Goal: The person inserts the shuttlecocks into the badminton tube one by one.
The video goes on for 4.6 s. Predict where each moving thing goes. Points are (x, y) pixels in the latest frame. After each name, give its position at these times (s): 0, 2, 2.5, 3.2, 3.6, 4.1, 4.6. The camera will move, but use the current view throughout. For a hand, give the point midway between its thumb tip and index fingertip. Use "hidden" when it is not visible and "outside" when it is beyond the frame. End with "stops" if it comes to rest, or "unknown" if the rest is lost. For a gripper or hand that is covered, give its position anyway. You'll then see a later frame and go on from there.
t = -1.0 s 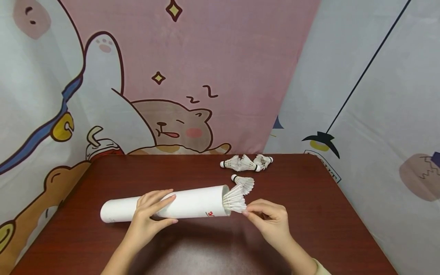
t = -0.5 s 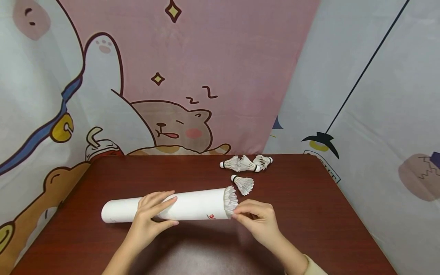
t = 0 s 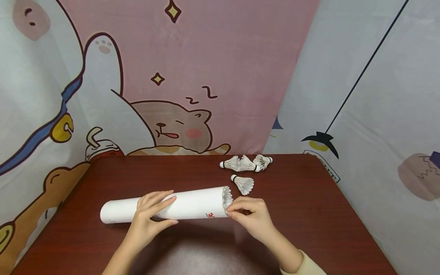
white feather shuttlecock: (243, 184) (243, 184) (243, 184) (243, 184) (243, 183) (247, 181) (252, 181)
right hand: (232, 214) (258, 180) (260, 179) (258, 184) (258, 183) (264, 181) (269, 179)

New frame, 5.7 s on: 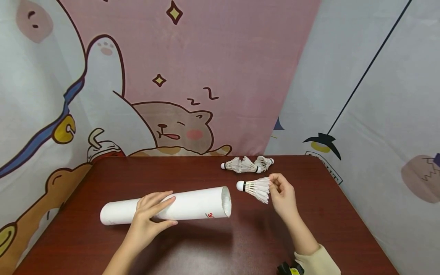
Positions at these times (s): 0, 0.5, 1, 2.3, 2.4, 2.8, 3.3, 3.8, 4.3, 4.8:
white feather shuttlecock: (255, 188) (249, 197) (239, 203) (230, 208) (230, 207) (228, 209) hidden hidden hidden hidden
right hand: (274, 183) (268, 189) (256, 193) (240, 202) (238, 202) (233, 202) (234, 201) (245, 190) (253, 174) (248, 167)

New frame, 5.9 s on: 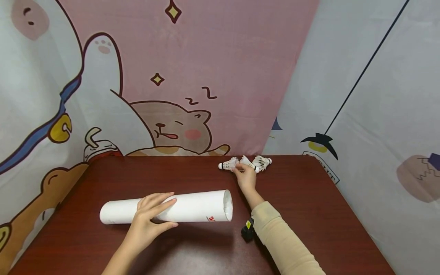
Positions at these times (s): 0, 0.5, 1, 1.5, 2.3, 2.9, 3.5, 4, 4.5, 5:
white feather shuttlecock: (229, 164) (227, 169) (228, 167) (239, 165) (248, 181) (242, 195) (234, 201) (232, 203) stops
right hand: (238, 167) (239, 168) (243, 168) (255, 168) (269, 186) (261, 201) (249, 211) (239, 217) (235, 219) (231, 216)

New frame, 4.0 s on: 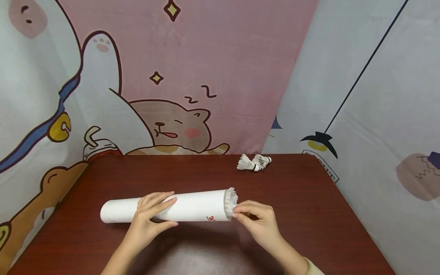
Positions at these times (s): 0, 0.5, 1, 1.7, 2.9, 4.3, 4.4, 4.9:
right hand: (238, 216) (235, 218) (230, 215) (232, 220) (231, 219) (267, 166) (269, 164) (269, 162)

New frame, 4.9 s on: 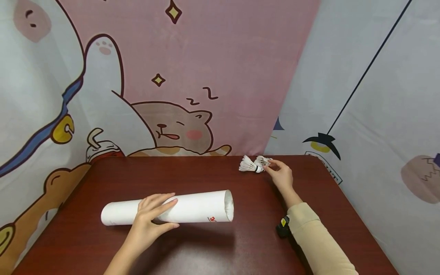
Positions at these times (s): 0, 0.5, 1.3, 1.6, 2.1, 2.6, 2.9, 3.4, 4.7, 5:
white feather shuttlecock: (263, 162) (263, 162) (269, 168) (270, 168) (274, 166) (270, 170) (268, 177) (260, 195) (234, 211) (232, 212)
right hand: (271, 164) (270, 163) (282, 164) (284, 166) (287, 165) (287, 169) (288, 174) (278, 187) (242, 205) (239, 206)

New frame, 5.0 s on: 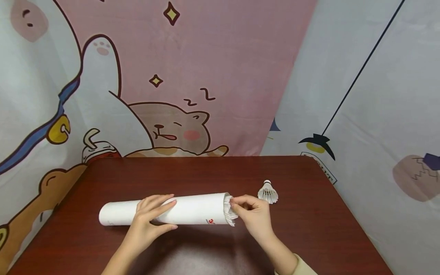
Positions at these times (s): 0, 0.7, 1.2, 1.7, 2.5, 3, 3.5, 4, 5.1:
right hand: (236, 205) (229, 206) (230, 204) (238, 199) (273, 188) (280, 189) (281, 193) (282, 196) (285, 191)

